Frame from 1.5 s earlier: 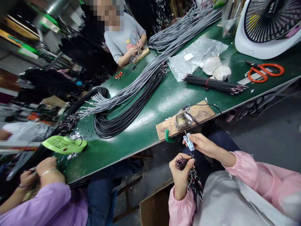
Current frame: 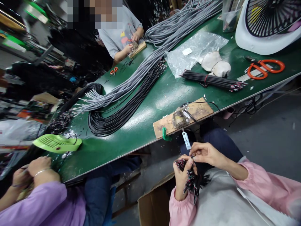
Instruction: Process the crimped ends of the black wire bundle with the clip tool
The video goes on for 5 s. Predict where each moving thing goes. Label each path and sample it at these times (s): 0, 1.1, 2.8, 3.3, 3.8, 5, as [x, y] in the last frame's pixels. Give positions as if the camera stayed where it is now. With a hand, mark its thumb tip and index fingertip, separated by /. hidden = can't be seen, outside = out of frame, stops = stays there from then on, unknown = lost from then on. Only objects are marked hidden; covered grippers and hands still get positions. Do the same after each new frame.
black wire bundle with red and white ends: [188, 175] [183, 170] [188, 174] [188, 173] [187, 174] [192, 172]
left hand: [192, 159]/[192, 162] [189, 157]/[189, 156] [192, 159]/[191, 164] [191, 158]/[190, 162] [193, 161]/[191, 162] [198, 157]/[195, 161]
right hand: [193, 157]/[190, 156] [183, 134]/[184, 142] [193, 156]/[190, 158] [194, 156]/[192, 157] [191, 143]/[191, 148] [190, 158]/[191, 157]

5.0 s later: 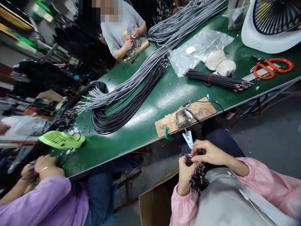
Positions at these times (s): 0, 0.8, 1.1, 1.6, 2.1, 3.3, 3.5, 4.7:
black wire bundle with red and white ends: [194, 172] [192, 175] [190, 175] [188, 174] [187, 166] [189, 175] [191, 174] [188, 167]
left hand: [200, 157]/[198, 161] [195, 161]/[195, 166] [194, 160]/[193, 166] [195, 161]/[195, 162] [192, 152]/[193, 154] [195, 160]/[193, 163] [197, 160]/[193, 163] [192, 153]/[192, 154]
right hand: [192, 158]/[193, 157] [196, 156]/[194, 158] [196, 158]/[195, 159] [193, 144]/[193, 148] [189, 132]/[185, 143] [197, 159]/[193, 154] [194, 158]/[196, 158] [194, 132]/[188, 141]

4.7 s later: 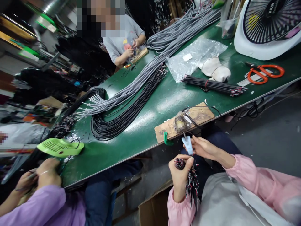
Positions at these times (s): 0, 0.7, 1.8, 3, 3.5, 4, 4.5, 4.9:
black wire bundle with red and white ends: [188, 173] [194, 179] [196, 180] [188, 175] [189, 174] [196, 177] [192, 181] [194, 180]
left hand: [192, 158]/[192, 160] [198, 165]/[195, 167] [200, 166]/[196, 169] [191, 160]/[190, 161] [192, 159]/[192, 161] [198, 163]/[196, 166] [192, 164]/[194, 169] [194, 164]/[194, 169]
right hand: [192, 137]/[187, 146] [191, 162]/[191, 163] [195, 161]/[198, 164] [186, 139]/[183, 145] [194, 137]/[189, 147] [191, 159]/[192, 161] [194, 159]/[193, 160] [194, 158]/[193, 161]

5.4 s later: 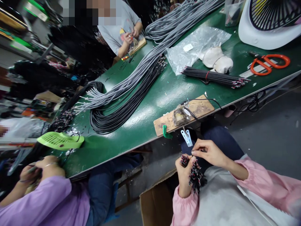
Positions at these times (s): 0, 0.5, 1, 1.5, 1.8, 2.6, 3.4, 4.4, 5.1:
black wire bundle with red and white ends: [192, 171] [192, 170] [187, 165] [187, 163] [187, 165] [192, 168] [190, 171] [188, 163] [188, 170]
left hand: [194, 156]/[192, 162] [194, 156]/[195, 159] [191, 152]/[190, 153] [191, 151]/[192, 152] [191, 152]/[191, 152] [192, 158]/[192, 160] [195, 157]/[193, 164] [190, 151]/[190, 151] [191, 153]/[193, 161]
right hand: [192, 153]/[193, 154] [193, 150]/[194, 152] [185, 132]/[184, 141] [188, 132]/[185, 141] [193, 129]/[188, 141] [193, 152]/[194, 155] [192, 153]/[194, 156] [184, 130]/[183, 139] [192, 145]/[192, 146]

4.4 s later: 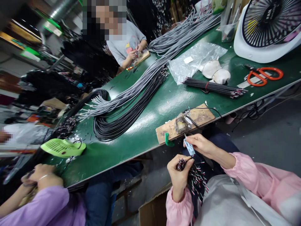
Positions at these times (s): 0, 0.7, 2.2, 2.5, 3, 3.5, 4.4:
black wire bundle with red and white ends: [190, 173] [190, 180] [190, 183] [188, 184] [190, 186] [194, 191] [204, 210]
left hand: [192, 160]/[192, 160] [193, 163]/[195, 170] [195, 166]/[193, 169] [191, 166]/[191, 171] [191, 165]/[193, 169] [194, 169]/[195, 172] [202, 187]/[202, 188]
right hand: [185, 139]/[185, 147] [193, 154]/[193, 154] [194, 161]/[196, 164] [194, 157]/[194, 159] [198, 161]/[196, 165] [203, 170]/[200, 170] [212, 192]/[210, 196]

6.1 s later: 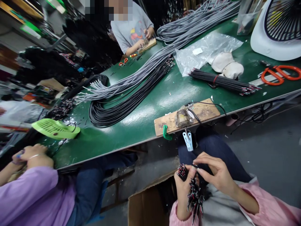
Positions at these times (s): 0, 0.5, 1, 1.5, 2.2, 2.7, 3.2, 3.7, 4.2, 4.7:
black wire bundle with red and white ends: [190, 186] [188, 182] [185, 178] [186, 169] [189, 179] [186, 180] [188, 178] [187, 171] [187, 174] [189, 180]
left hand: [194, 167]/[194, 172] [192, 164]/[191, 168] [192, 164]/[192, 165] [191, 154]/[192, 158] [196, 161]/[196, 171] [190, 162]/[192, 168] [193, 161]/[194, 167] [192, 157]/[192, 158] [193, 159]/[193, 160] [194, 164]/[194, 164]
right hand: [198, 169]/[194, 165] [195, 161]/[194, 161] [189, 136]/[191, 145] [189, 133]/[186, 145] [194, 156]/[194, 158] [195, 156]/[196, 162] [194, 154]/[195, 159] [188, 134]/[185, 143] [195, 138]/[191, 146] [194, 146]/[194, 151]

